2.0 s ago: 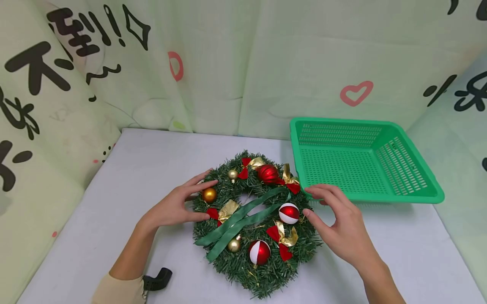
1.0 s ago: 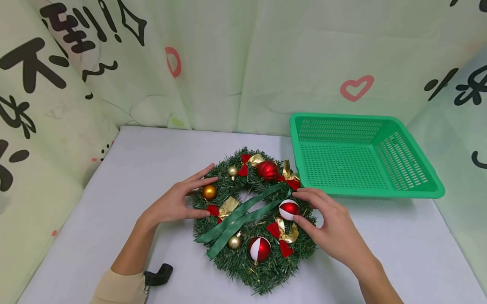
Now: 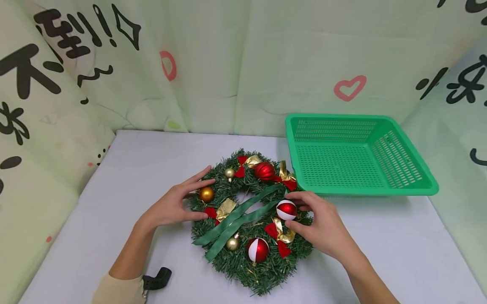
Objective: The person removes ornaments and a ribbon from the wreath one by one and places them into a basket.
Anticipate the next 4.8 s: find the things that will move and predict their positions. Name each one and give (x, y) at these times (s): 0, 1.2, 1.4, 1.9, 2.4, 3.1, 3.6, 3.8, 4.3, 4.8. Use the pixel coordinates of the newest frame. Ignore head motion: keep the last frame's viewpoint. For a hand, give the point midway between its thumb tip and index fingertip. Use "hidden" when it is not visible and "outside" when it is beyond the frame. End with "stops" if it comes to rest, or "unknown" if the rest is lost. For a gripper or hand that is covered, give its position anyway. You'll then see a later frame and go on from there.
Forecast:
red and white ball ornament: (287, 210) (286, 207) (287, 205) (289, 200) (289, 197) (293, 189) (299, 180) (304, 177) (315, 169) (320, 167)
right hand: (292, 209) (290, 207) (290, 206) (292, 200) (293, 196) (295, 189) (302, 180) (306, 175) (317, 167) (323, 164)

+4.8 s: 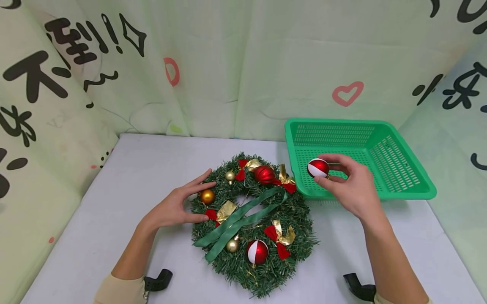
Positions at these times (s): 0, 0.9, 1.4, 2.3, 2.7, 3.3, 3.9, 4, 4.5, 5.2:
red and white ball ornament: (318, 169) (322, 170) (321, 171) (314, 188) stops
right hand: (322, 167) (324, 168) (323, 170) (322, 170) (321, 171) (321, 171) (321, 172) (321, 172) (318, 176) (313, 178)

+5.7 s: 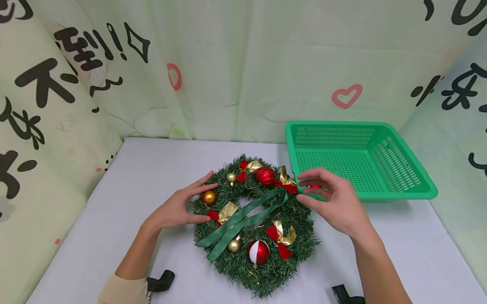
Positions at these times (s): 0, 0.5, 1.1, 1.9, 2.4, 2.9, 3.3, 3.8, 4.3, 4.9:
right hand: (302, 188) (294, 199) (284, 215) (276, 228) (271, 235) (267, 243) (266, 249) stops

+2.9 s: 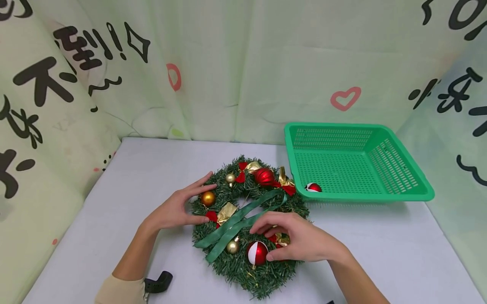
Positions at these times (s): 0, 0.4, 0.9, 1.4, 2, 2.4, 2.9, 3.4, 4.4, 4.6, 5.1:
red and white ball ornament: (258, 253) (258, 253) (258, 253) (257, 253) (258, 251) (258, 249) (259, 244) (263, 234) (274, 216) (276, 213) (281, 208)
right hand: (266, 243) (265, 250) (264, 251) (262, 251) (264, 249) (264, 248) (264, 242) (268, 231) (280, 215) (283, 212) (288, 205)

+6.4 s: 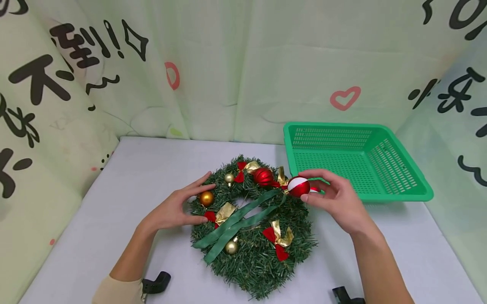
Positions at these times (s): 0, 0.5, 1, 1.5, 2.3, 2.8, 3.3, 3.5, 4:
red and white ball ornament: (298, 187) (308, 177) (317, 169) (319, 161) (316, 163) (314, 164) (314, 167) stops
right hand: (306, 185) (316, 176) (324, 166) (326, 158) (321, 160) (319, 161) (318, 164) stops

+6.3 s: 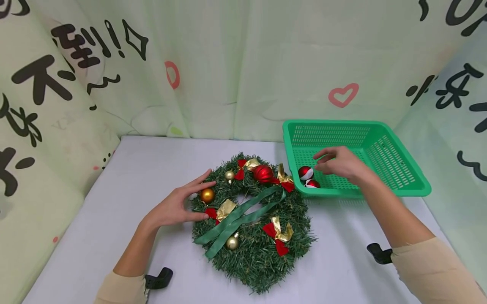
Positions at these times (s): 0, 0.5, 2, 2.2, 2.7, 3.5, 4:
right hand: (318, 163) (317, 161) (293, 174) (292, 178) (288, 187) (289, 195) (286, 196)

